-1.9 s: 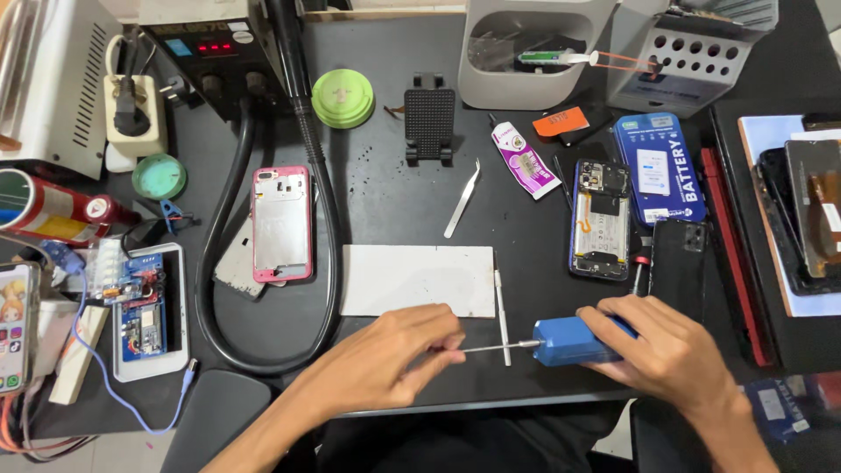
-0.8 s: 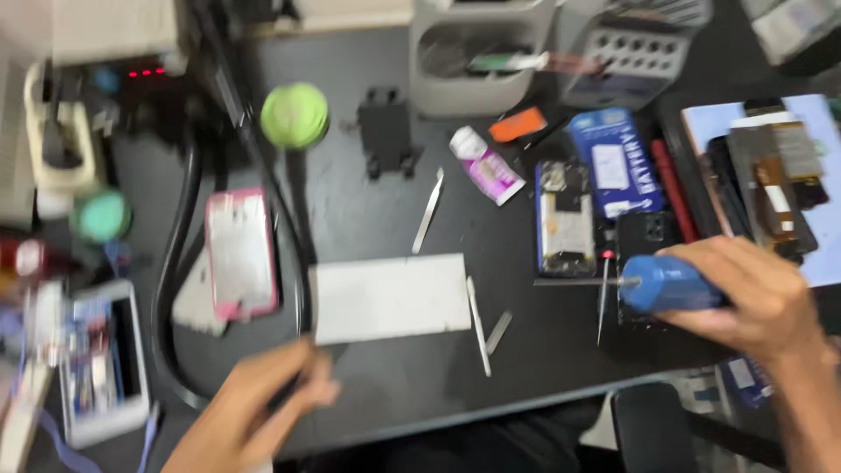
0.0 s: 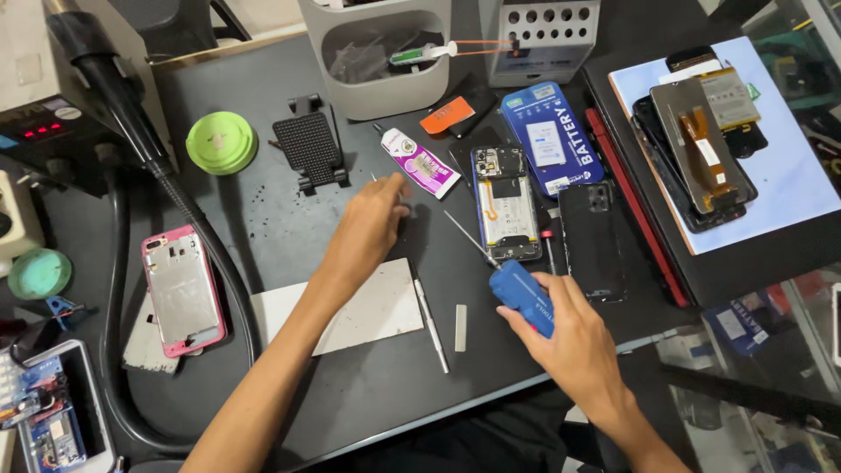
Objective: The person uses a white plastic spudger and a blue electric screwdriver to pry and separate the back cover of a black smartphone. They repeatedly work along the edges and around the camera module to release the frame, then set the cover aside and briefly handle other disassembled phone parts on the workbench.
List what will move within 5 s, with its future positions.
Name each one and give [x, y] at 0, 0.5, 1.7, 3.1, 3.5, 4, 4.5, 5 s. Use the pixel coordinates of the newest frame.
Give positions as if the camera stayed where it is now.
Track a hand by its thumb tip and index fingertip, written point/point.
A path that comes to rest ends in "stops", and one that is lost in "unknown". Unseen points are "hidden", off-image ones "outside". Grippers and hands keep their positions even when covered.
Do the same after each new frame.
blue electric screwdriver: [526, 297] [517, 294] [522, 317] stops
red phone housing frame: [183, 289] [183, 289] [179, 272] [262, 287] [337, 280] [294, 292] stops
grey phone midframe with black edges: [145, 339] [145, 339] [145, 339] [145, 339] [145, 339] [161, 288] [170, 298] [173, 290]
left hand: [397, 207]/[404, 189] [403, 215]/[421, 184] [208, 293]/[133, 272] [241, 295]/[250, 258] [186, 282]/[165, 256] [204, 299]/[151, 264] [149, 259]/[193, 254] [133, 255]/[200, 248]
right hand: [505, 313]/[535, 279] [497, 320]/[526, 265] [284, 391]/[273, 374] [340, 299]/[339, 270] [350, 295]/[349, 264] [299, 298]/[299, 239] [208, 310]/[193, 271] [222, 298]/[210, 264]

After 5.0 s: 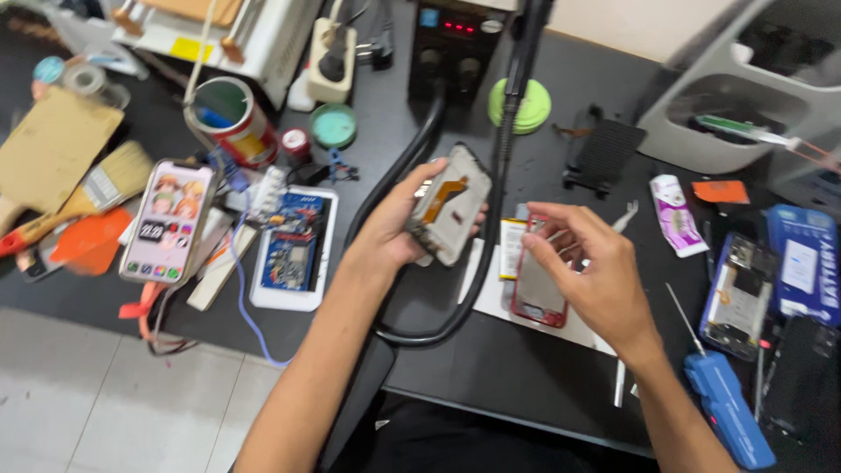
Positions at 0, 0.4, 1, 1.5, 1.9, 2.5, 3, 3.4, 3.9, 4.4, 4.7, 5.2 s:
grey phone midframe with black edges: [449, 206] [522, 203] [733, 317] [755, 366] [743, 383] [730, 388] [727, 389] [722, 391] [714, 393] [735, 377] [724, 384] [716, 394]
left hand: [438, 161]/[476, 184] [467, 172]/[466, 161] [594, 315]/[591, 265] [623, 373]/[638, 317] [645, 402]/[655, 338] [643, 404]/[652, 347] [632, 401]/[648, 366] [632, 402]/[647, 374] [630, 409]/[648, 384] [624, 366]/[644, 321] [612, 351]/[643, 325] [588, 347]/[642, 338]
right hand: [527, 243]/[530, 210] [580, 295]/[577, 265] [620, 317]/[613, 314] [697, 363]/[694, 357] [710, 377]/[702, 366] [715, 393]/[706, 382] [716, 395]/[707, 383] [718, 404]/[708, 389] [722, 403]/[714, 392] [732, 374]/[705, 367] [748, 394]/[711, 380] [761, 409]/[726, 428]

